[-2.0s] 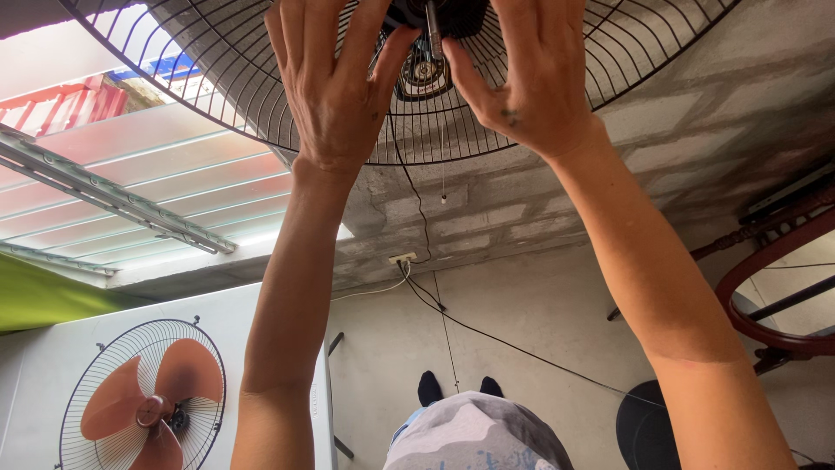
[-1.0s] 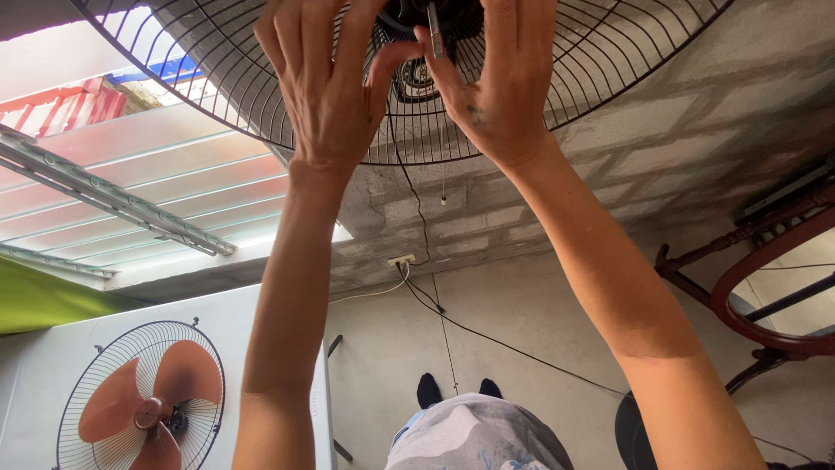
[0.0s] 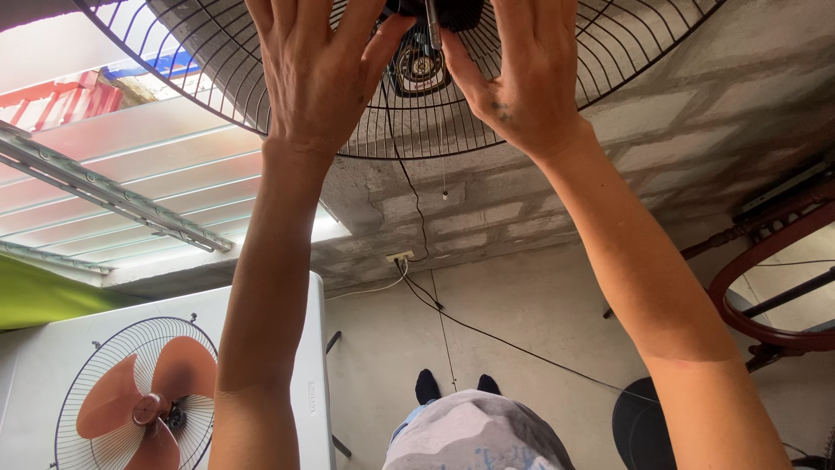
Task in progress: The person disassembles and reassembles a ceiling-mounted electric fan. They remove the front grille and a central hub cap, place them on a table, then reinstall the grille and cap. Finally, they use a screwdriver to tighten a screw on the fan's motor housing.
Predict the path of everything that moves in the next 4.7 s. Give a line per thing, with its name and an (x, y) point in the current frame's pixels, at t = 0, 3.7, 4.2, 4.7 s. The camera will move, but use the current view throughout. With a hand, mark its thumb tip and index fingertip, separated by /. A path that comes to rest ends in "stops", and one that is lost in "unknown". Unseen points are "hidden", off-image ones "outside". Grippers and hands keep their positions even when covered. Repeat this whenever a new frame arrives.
left hand: (403, 29)/outside (409, 36)/outside (370, 24)/outside (402, 32)/outside
right hand: (456, 43)/outside (468, 29)/(479, 1) unknown

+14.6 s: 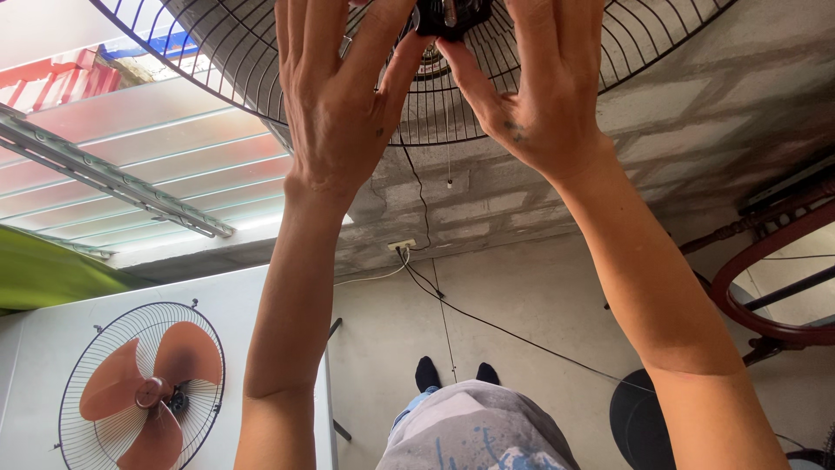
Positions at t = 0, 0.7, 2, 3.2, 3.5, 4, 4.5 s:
black star-shaped lock nut: (450, 16) (427, 90) (235, 269) (62, 417) (44, 429) (94, 434) (149, 420)
left hand: (424, 38)/outside (412, 123)/(403, 77) (210, 343)/(137, 338) outside outside outside (139, 453)/(79, 463)
right hand: (451, 49)/outside (420, 132)/(447, 72) (230, 321)/(190, 295) (50, 458)/outside (38, 460)/outside (78, 457)/(23, 457) (133, 438)/(98, 433)

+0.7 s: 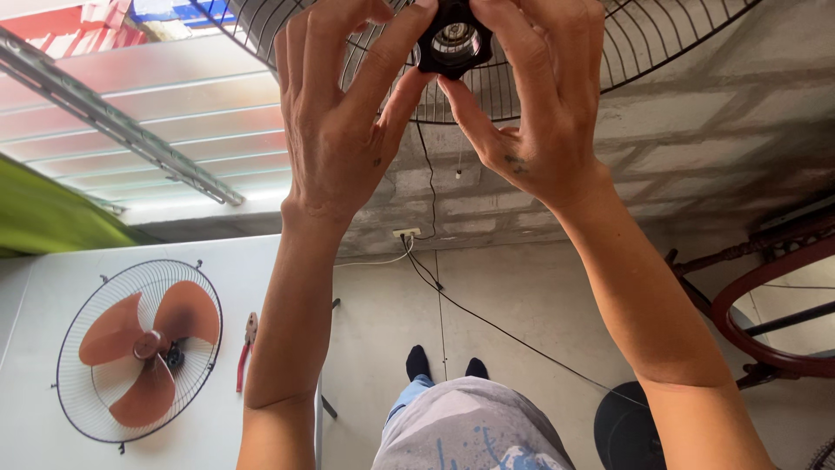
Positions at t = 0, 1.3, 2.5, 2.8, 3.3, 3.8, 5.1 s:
black star-shaped lock nut: (454, 39) (199, 242) outside outside (46, 375) (111, 364) (132, 361)
left hand: (434, 68)/(430, 8) (210, 268)/(140, 247) (3, 400)/outside outside (70, 401)/(4, 405) (136, 381)/(80, 382) (159, 377)/(105, 380)
right hand: (441, 79)/(477, 8) (231, 250)/(195, 212) (52, 365)/outside (41, 367)/outside (79, 375)/(29, 366) (132, 367)/(100, 357) (151, 362)/(125, 350)

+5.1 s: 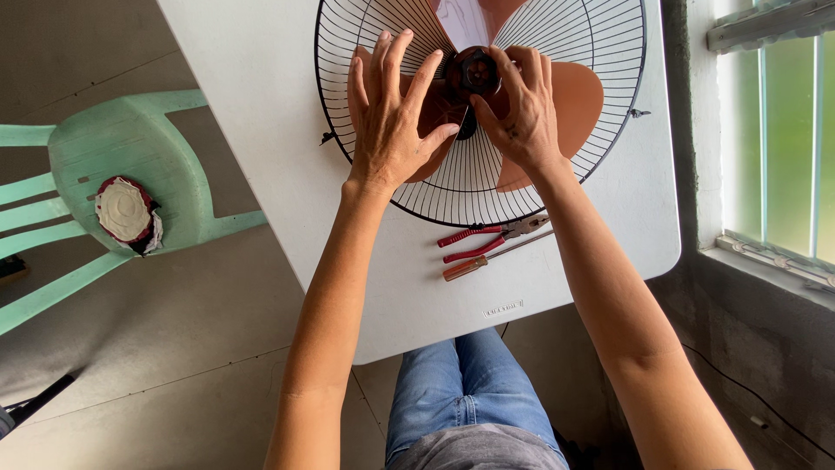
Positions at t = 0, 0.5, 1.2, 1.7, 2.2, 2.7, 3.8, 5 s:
black star-shaped lock nut: (475, 72) (499, 72) stops
left hand: (457, 130)/(438, 54) (457, 133)/(435, 55) (495, 182)/(447, 59) (598, 369)/(540, 98) unknown
right hand: (476, 101)/(493, 48) (467, 116)/(494, 48) (530, 174)/(598, 64) (651, 308)/outside unknown

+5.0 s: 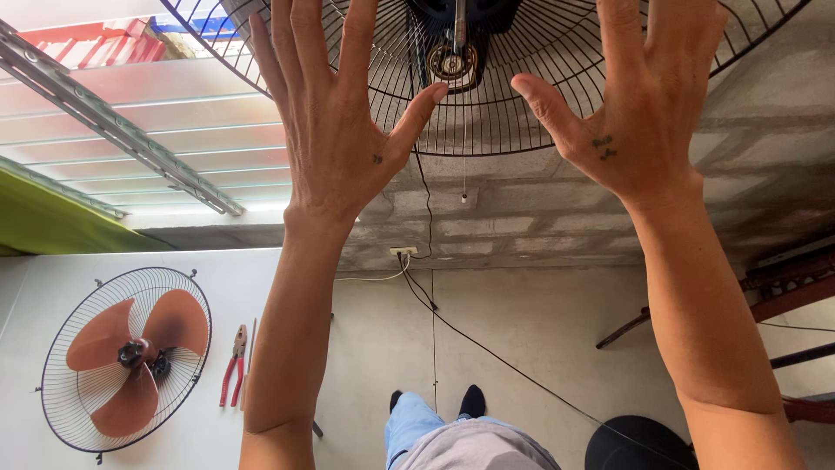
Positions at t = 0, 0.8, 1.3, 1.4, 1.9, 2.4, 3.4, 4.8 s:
black wire rear fan grille: (459, 33) outside outside outside outside outside outside (454, 18)
left hand: (432, 100)/outside (415, 47)/outside outside outside (423, 15)/outside outside (431, 15)/outside (427, 26)/outside
right hand: (531, 90)/outside (522, 27)/outside outside outside outside outside outside (468, 132)/(484, 103)

